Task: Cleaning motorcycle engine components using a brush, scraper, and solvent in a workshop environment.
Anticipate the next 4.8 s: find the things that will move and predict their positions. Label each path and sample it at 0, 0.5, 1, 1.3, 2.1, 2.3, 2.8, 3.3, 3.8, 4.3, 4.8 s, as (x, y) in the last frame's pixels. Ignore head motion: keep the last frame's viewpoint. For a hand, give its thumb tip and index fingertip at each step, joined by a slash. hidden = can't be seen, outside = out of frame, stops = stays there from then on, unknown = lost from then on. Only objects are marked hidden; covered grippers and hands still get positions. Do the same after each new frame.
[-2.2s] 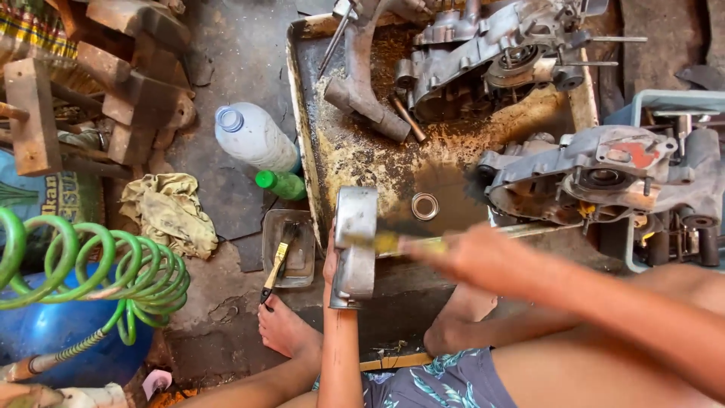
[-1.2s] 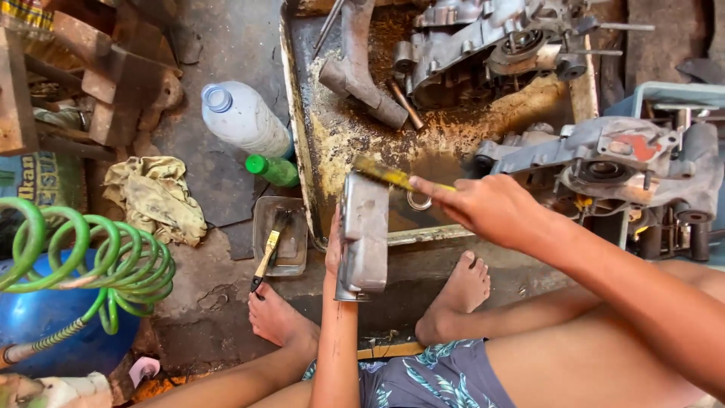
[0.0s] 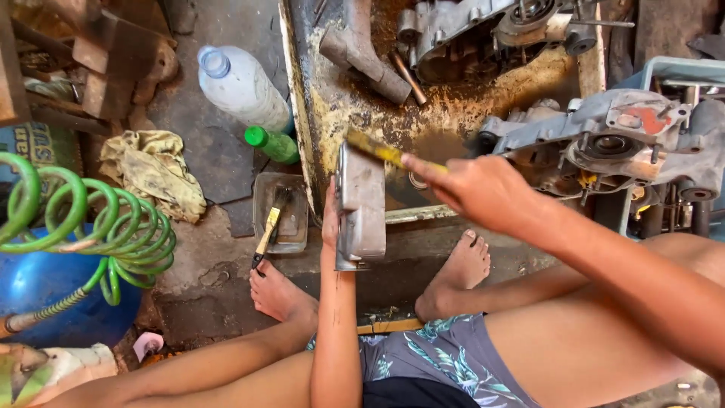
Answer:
yellow wire brush: (402, 159) (390, 229) (390, 228) (386, 226) (379, 238) (399, 160) (403, 171) (383, 224) (406, 197) (405, 198) (401, 206)
left hand: (328, 193)/(347, 172) (340, 200)/(355, 178) (382, 230)/(343, 180) (338, 198)/(350, 181) (344, 200)/(348, 178) (349, 199)/(362, 170) (340, 190)/(373, 179) (332, 190)/(361, 178) (320, 183)/(346, 178) (323, 176)/(349, 185) (335, 184)/(350, 188)
right hand: (431, 194)/(402, 173) (422, 239)/(408, 230) (428, 235)/(392, 221) (429, 247)/(393, 226) (417, 243)/(389, 228) (428, 189)/(409, 176) (430, 196)/(402, 176) (420, 229)/(389, 213) (447, 205)/(411, 198) (451, 193)/(415, 192) (448, 196)/(413, 198)

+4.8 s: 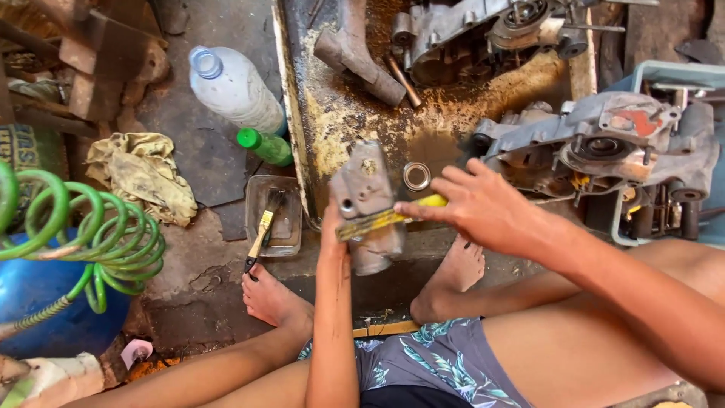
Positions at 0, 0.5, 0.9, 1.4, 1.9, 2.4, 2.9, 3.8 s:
small silver metal housing with holes: (367, 206) (334, 200) (339, 205) (352, 206) (323, 199) (315, 199) (309, 201) (346, 199)
yellow wire brush: (397, 215) (405, 198) (389, 219) (384, 234) (384, 226) (396, 202) (402, 202) (381, 232)
left hand: (330, 191)/(344, 195) (335, 193)/(350, 192) (333, 194)/(352, 187) (314, 182)/(344, 193) (281, 187)/(305, 194) (283, 190)/(306, 193) (294, 202)/(311, 200) (283, 205)/(301, 197)
right hand: (443, 206)/(408, 208) (451, 201)/(414, 199) (437, 215)/(398, 211) (424, 228)/(394, 228) (424, 227)/(397, 220) (433, 220)/(404, 211) (437, 217)/(408, 209) (421, 221)/(391, 223)

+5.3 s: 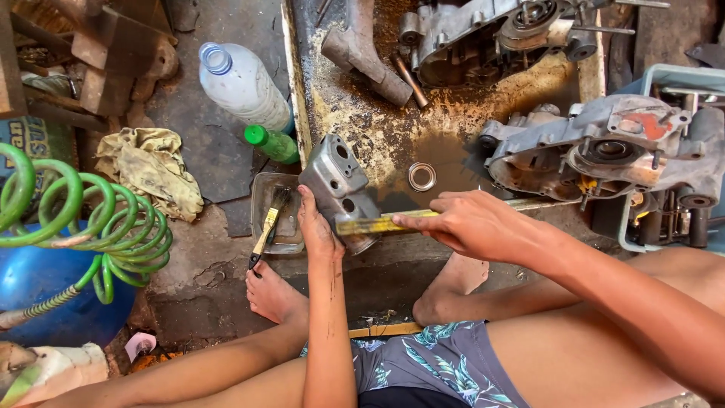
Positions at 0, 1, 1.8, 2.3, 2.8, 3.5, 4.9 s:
small silver metal housing with holes: (340, 193) (359, 218) (355, 222) (359, 222) (359, 224) (357, 226) (354, 201)
yellow wire brush: (394, 222) (398, 243) (407, 208) (398, 228) (400, 201) (407, 188) (396, 193)
left hand: (303, 184)/(319, 178) (341, 193)/(356, 194) (349, 195)/(357, 191) (325, 183)/(352, 187) (322, 185)/(363, 181) (329, 196)/(349, 198) (325, 182)/(344, 183)
right hand: (425, 229)/(402, 220) (431, 239)/(407, 234) (441, 220)/(414, 216) (436, 227)/(404, 224) (431, 216)/(410, 207) (434, 206)/(411, 192) (431, 218)/(404, 194)

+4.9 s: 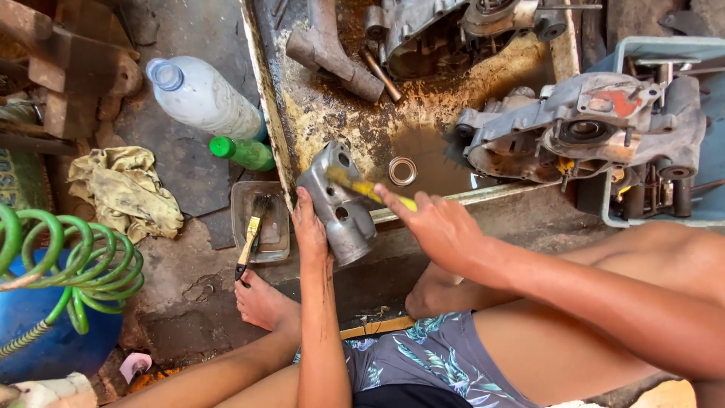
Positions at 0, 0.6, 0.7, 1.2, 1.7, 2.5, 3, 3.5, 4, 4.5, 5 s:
small silver metal housing with holes: (336, 203) (350, 216) (338, 207) (328, 205) (297, 210) (293, 203) (299, 204) (293, 208) (315, 206) (327, 205) (322, 201)
yellow wire brush: (376, 193) (375, 176) (367, 198) (358, 219) (381, 227) (376, 233) (375, 248) (375, 231) (390, 229) (377, 243) (374, 231)
left hand: (305, 187)/(325, 186) (318, 188)/(335, 185) (305, 187)/(322, 186) (288, 189)/(309, 185) (262, 209)/(279, 202) (256, 199)/(272, 192) (258, 200)/(279, 196) (260, 202)/(273, 201) (280, 198)/(290, 199) (295, 203)/(312, 198) (290, 203)/(311, 196)
right hand: (414, 215)/(385, 193) (399, 205)/(380, 181) (394, 220)/(374, 200) (390, 239)/(368, 219) (415, 247)/(392, 229) (418, 253)/(384, 232) (394, 257)/(376, 251) (414, 242)/(388, 232) (427, 245)/(406, 234) (417, 259)/(391, 243) (419, 254)/(391, 235)

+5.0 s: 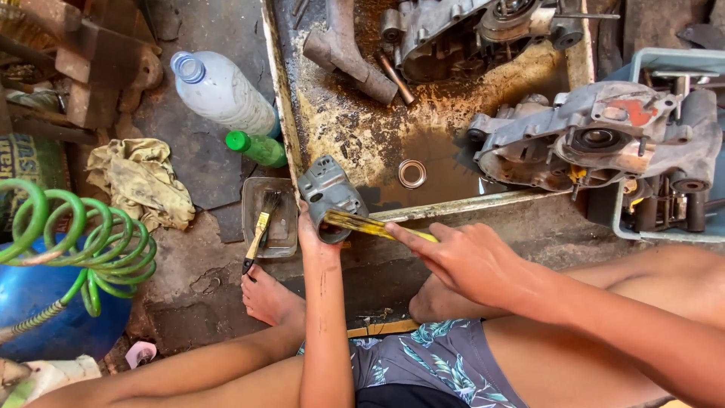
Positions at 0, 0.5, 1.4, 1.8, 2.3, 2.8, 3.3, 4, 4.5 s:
small silver metal housing with holes: (331, 198) (333, 202) (358, 203) (344, 206) (348, 202) (343, 201) (343, 201) (337, 206) (344, 194)
yellow wire brush: (382, 229) (430, 194) (417, 197) (412, 206) (342, 204) (294, 222) (287, 233) stops
green plastic bottle: (256, 150) (256, 150) (256, 150) (256, 150) (256, 150) (256, 150) (254, 164) (256, 173) (422, 135)
left hand: (299, 199)/(319, 194) (299, 184)/(323, 183) (336, 199)/(347, 202) (322, 205)/(333, 213) (331, 213)/(329, 212) (269, 219)/(291, 216) (289, 222)/(287, 218) (344, 218)/(316, 228) (359, 223)/(337, 213)
right hand: (426, 253)/(399, 233) (454, 226)/(438, 192) (435, 207)/(428, 215) (425, 214)/(425, 224) (352, 217)/(347, 206) (298, 243)/(303, 219) (267, 179)/(296, 147) (266, 171)/(278, 138) (408, 152)/(407, 107)

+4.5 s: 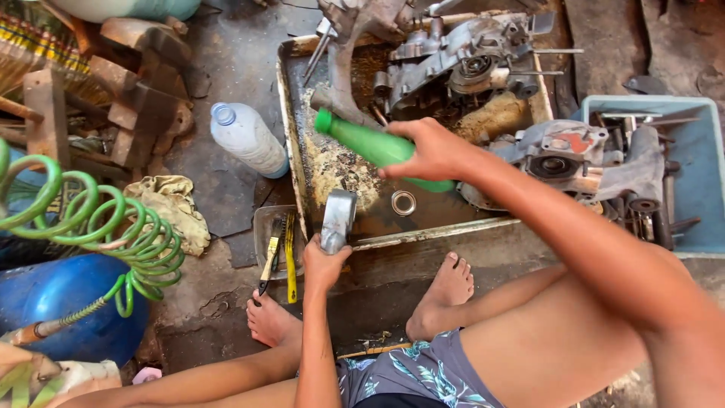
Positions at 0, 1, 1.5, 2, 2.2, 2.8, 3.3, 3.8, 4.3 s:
small silver metal housing with holes: (338, 220) (333, 204) (326, 206) (338, 191) (346, 190) (345, 193) (346, 192) (347, 201) (334, 229)
green plastic bottle: (385, 151) (408, 201) (409, 191) (418, 171) (404, 172) (419, 186) (416, 205) (386, 146) (339, 140)
left hand: (352, 248)/(332, 241) (315, 210)/(320, 227) (308, 194)/(313, 216) (364, 234)/(354, 227) (361, 239)/(355, 229) (358, 242)/(353, 230) (357, 240)/(353, 229) (352, 218)/(351, 226) (304, 230)/(311, 236)
right hand: (389, 177)/(387, 142) (419, 233)/(423, 204) (427, 219)/(430, 190) (414, 181)/(440, 175) (397, 174)/(419, 165) (420, 215)/(433, 177) (427, 237)/(438, 210) (414, 186)/(416, 147) (349, 168)/(355, 130)

